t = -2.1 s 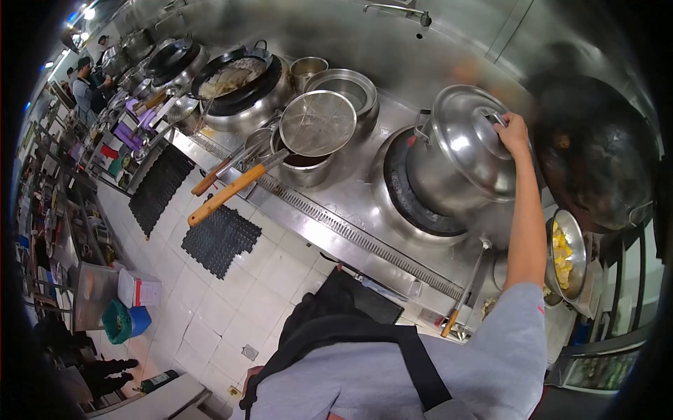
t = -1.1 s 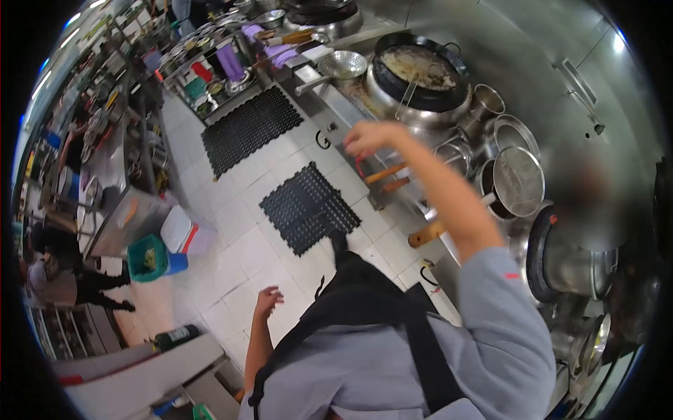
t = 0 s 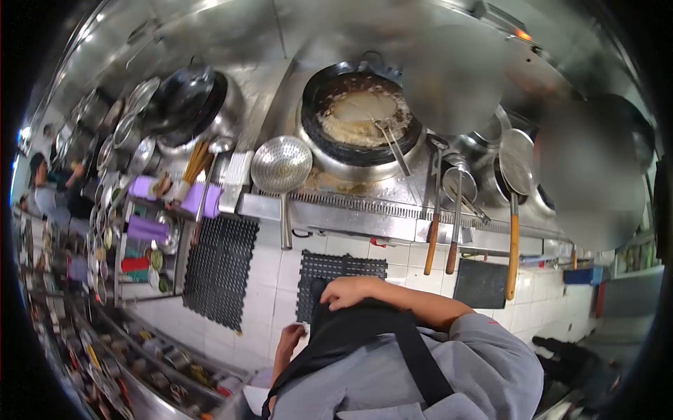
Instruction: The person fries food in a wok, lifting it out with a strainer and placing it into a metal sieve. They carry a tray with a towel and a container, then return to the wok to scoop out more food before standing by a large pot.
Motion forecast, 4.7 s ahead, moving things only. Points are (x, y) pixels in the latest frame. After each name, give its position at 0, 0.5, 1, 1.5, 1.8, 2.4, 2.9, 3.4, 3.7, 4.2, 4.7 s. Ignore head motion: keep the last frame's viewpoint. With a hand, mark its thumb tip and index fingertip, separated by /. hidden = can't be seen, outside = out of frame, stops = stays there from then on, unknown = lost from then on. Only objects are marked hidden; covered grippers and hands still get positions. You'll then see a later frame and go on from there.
wire mesh skimmer with metal handle: (372, 118) (372, 118) (372, 118) (372, 118) (373, 115) (402, 84) (388, 111) (373, 107) (368, 94) (356, 88) (409, 79)
left hand: (303, 329)/(306, 329) (405, 220)/(411, 219) (421, 218)/(425, 215) (414, 241)/(418, 232) (302, 299)/(300, 292) (284, 298)/(283, 293) (286, 298)/(286, 294) (290, 302)/(289, 300) (292, 295)/(292, 290) (292, 299)/(292, 298) (291, 295)/(290, 290)
right hand: (333, 310)/(325, 304) (259, 314)/(257, 306) (321, 301)/(324, 291) (391, 238)/(392, 229) (403, 193)/(411, 164) (422, 150)/(418, 143) (396, 165)/(394, 167) (405, 179)/(400, 176) (407, 168)/(407, 152) (401, 171)/(398, 155) (432, 141)/(427, 133)

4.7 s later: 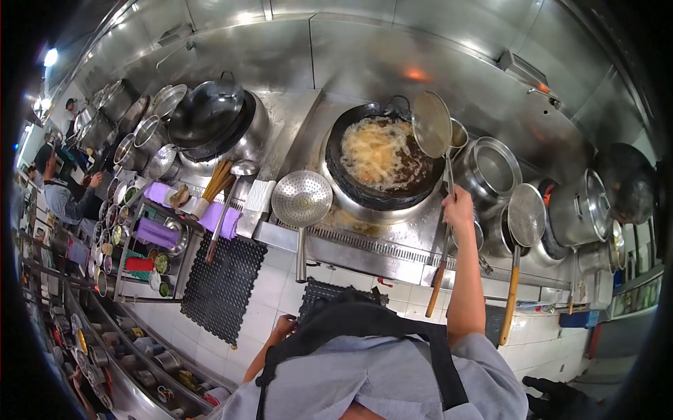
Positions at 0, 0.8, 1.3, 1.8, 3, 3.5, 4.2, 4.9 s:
wire mesh skimmer with metal handle: (433, 131) (413, 148) (388, 148) (369, 135) (423, 141) (428, 149) (392, 151) (464, 111)
right hand: (449, 199)/(445, 190) (418, 206)/(415, 206) (406, 211)/(404, 211) (414, 217)/(413, 200) (449, 226)/(448, 210) (439, 227)/(440, 213) (417, 240)/(416, 226) (474, 183)/(478, 171)

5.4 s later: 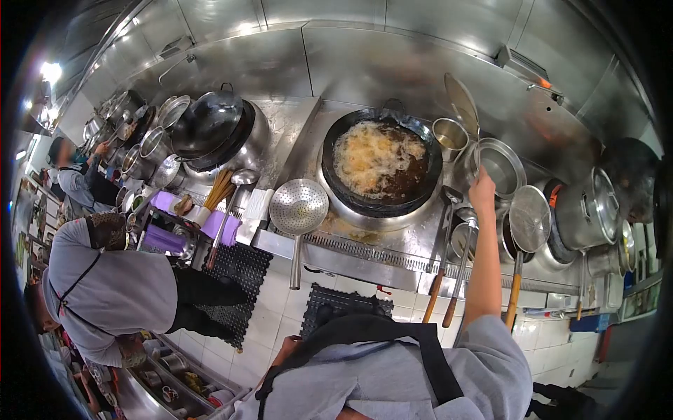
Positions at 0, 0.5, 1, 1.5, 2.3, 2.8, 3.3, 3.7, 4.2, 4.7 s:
wire mesh skimmer with metal handle: (464, 111) (417, 141) (380, 156) (374, 145) (385, 171) stops
left hand: (304, 340)/(303, 338) (300, 325)/(299, 320) (298, 338)/(297, 336) (296, 326)/(297, 323) (342, 275)/(354, 286) (338, 302)/(351, 280) (337, 299)/(351, 284) unknown
right hand: (478, 179)/(480, 165) (432, 202)/(429, 201) (403, 219)/(401, 219) (411, 224)/(412, 210) (316, 320)/(308, 316) stops

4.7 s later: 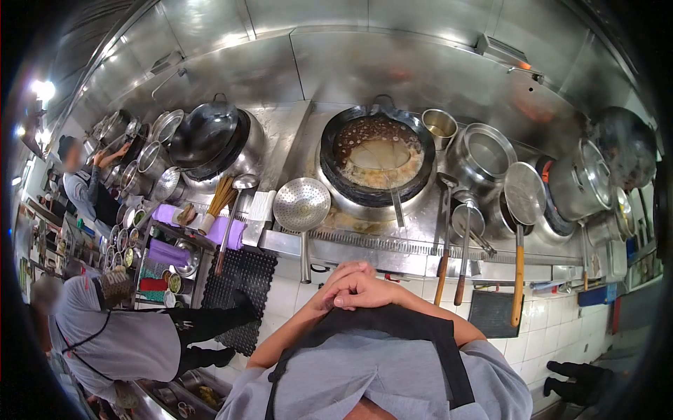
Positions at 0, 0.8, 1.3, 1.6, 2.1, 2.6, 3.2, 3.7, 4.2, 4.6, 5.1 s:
wire mesh skimmer with metal handle: (383, 161) (383, 161) (383, 161) (383, 161) (381, 158) (405, 119) (384, 127) (400, 123) (416, 119) (383, 147) (386, 151)
left hand: (353, 276)/(366, 272) (391, 305)/(397, 289) (399, 295)/(398, 279) (400, 298)/(403, 281) (364, 311)/(363, 306) (290, 337)/(292, 339) (301, 338)/(302, 338) (323, 344)/(325, 346) (294, 329)/(294, 328) (170, 306)/(149, 302) (174, 265)/(155, 249)
right hand: (336, 303)/(325, 302) (413, 287)/(412, 282) (431, 286)/(429, 280) (421, 263)/(420, 253) (406, 225)/(412, 206) (427, 180)/(426, 172) (405, 173)/(404, 174) (466, 154)/(468, 143) (439, 176)/(444, 165) (411, 196)/(417, 191) (349, 177)/(347, 161)

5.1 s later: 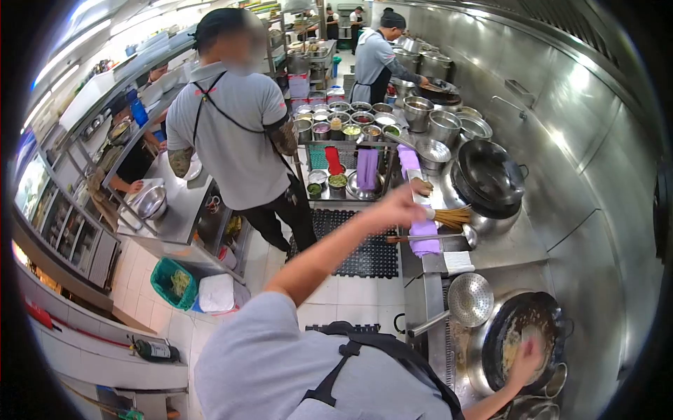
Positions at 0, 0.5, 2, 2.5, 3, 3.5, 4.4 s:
left hand: (421, 221)/(421, 188) (512, 346)/(531, 339) (443, 354)/(447, 353) (321, 188)/(303, 168) (342, 404)/(347, 408) (256, 349)/(278, 347) (206, 315)/(227, 317)
right hand: (523, 345)/(532, 336) (614, 186)/(599, 162) (485, 277)/(476, 271) (409, 372)/(411, 362) (297, 405)/(295, 385) (212, 348)/(216, 336) (175, 308)/(175, 301)

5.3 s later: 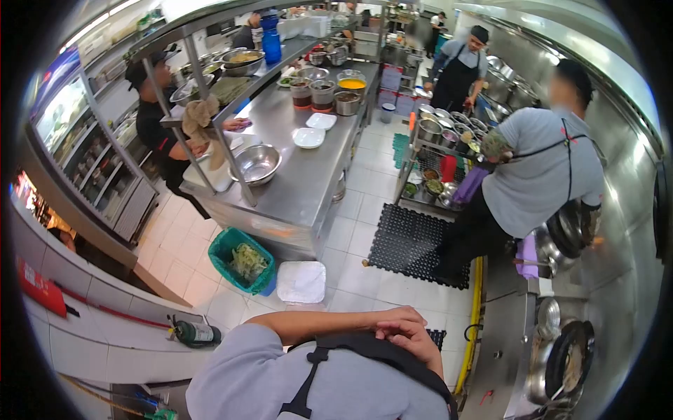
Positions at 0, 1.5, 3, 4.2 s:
left hand: (408, 335)/(420, 325) (422, 300)/(420, 306) (326, 282)/(324, 288) (268, 188)/(273, 190)
right hand: (393, 340)/(381, 326) (404, 306)/(389, 303) (306, 212)/(303, 215) (332, 150)/(329, 156)

